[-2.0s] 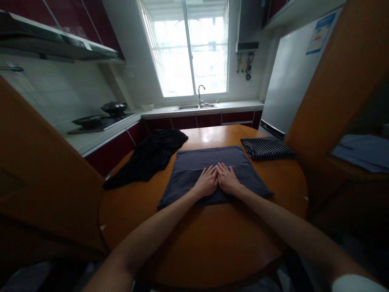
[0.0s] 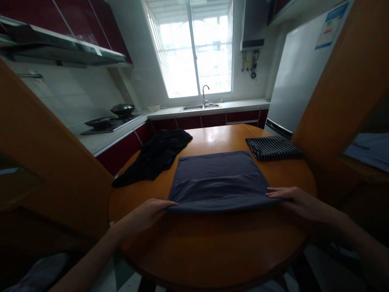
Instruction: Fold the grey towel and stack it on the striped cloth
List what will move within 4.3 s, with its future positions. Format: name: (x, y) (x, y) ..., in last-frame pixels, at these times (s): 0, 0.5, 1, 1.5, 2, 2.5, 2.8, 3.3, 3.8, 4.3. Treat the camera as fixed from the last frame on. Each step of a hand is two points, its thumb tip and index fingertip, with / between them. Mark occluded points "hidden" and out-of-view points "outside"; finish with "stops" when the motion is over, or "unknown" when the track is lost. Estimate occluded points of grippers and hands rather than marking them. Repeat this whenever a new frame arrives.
left hand: (166, 208)/(179, 203) (168, 179)/(168, 183) (180, 171)/(179, 174) (181, 170)/(180, 166) (207, 179)/(206, 170) (169, 170)/(170, 169) (172, 174)/(172, 174) (207, 178)/(208, 169) (204, 177)/(202, 169) (217, 193)/(220, 181)
right hand: (277, 201)/(265, 196) (272, 168)/(270, 169) (252, 163)/(252, 163) (249, 159)/(251, 155) (228, 175)/(228, 165) (240, 164)/(242, 157) (233, 168)/(235, 162) (223, 175)/(222, 166) (246, 163)/(251, 158) (217, 187)/(214, 176)

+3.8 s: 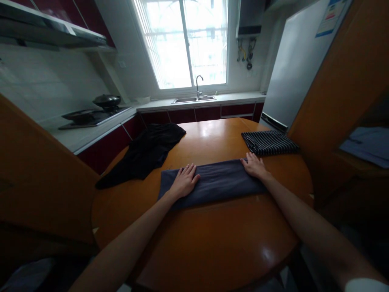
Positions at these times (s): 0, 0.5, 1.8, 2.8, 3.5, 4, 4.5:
grey towel: (216, 181) (216, 181) (213, 183) (214, 181) (194, 187) (191, 185) (183, 184)
left hand: (199, 175)/(197, 166) (213, 191)/(216, 179) (225, 208)/(233, 190) (217, 186)/(216, 175) (183, 158)/(185, 154) (188, 167)/(189, 161) (175, 174)/(173, 160)
right hand: (242, 159)/(248, 153) (213, 185)/(209, 174) (251, 168)/(257, 168) (249, 162)/(251, 161) (190, 159)/(191, 159) (200, 166)/(197, 164) (213, 195)/(198, 180)

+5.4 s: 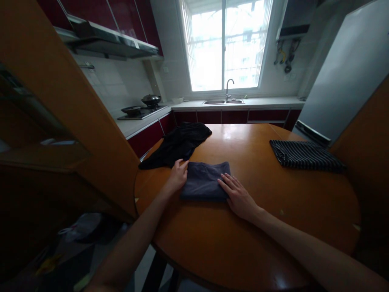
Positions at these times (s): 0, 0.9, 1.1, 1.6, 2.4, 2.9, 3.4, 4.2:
grey towel: (205, 181) (210, 181) (210, 181) (210, 181) (210, 181) (209, 182) (207, 181) (224, 194)
left hand: (189, 170)/(192, 160) (211, 175)/(210, 164) (210, 175)/(210, 165) (210, 175)/(210, 165) (205, 171)/(204, 163) (217, 181)/(219, 169) (230, 203)/(238, 197) (210, 175)/(213, 173)
right hand: (233, 198)/(218, 180) (235, 173)/(229, 166) (228, 160)/(224, 158) (222, 161)/(219, 160) (216, 173)/(216, 165) (225, 162)/(224, 165) (227, 163)/(226, 166) (253, 198)/(253, 203)

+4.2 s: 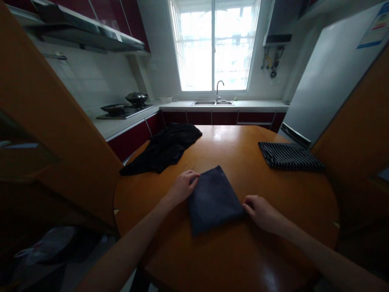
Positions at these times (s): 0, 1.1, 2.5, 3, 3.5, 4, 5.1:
grey towel: (214, 200) (214, 199) (262, 140) (275, 148) (291, 127) (287, 132) (286, 150)
left hand: (199, 180)/(203, 178) (191, 180)/(188, 176) (259, 120)/(255, 111) (257, 123)/(252, 119) unknown
right hand: (243, 202)/(243, 207) (210, 178)/(212, 175) (272, 140)/(270, 141) (269, 129)/(270, 127) (293, 104)/(300, 101) (295, 117)/(300, 118) (297, 146)/(298, 146)

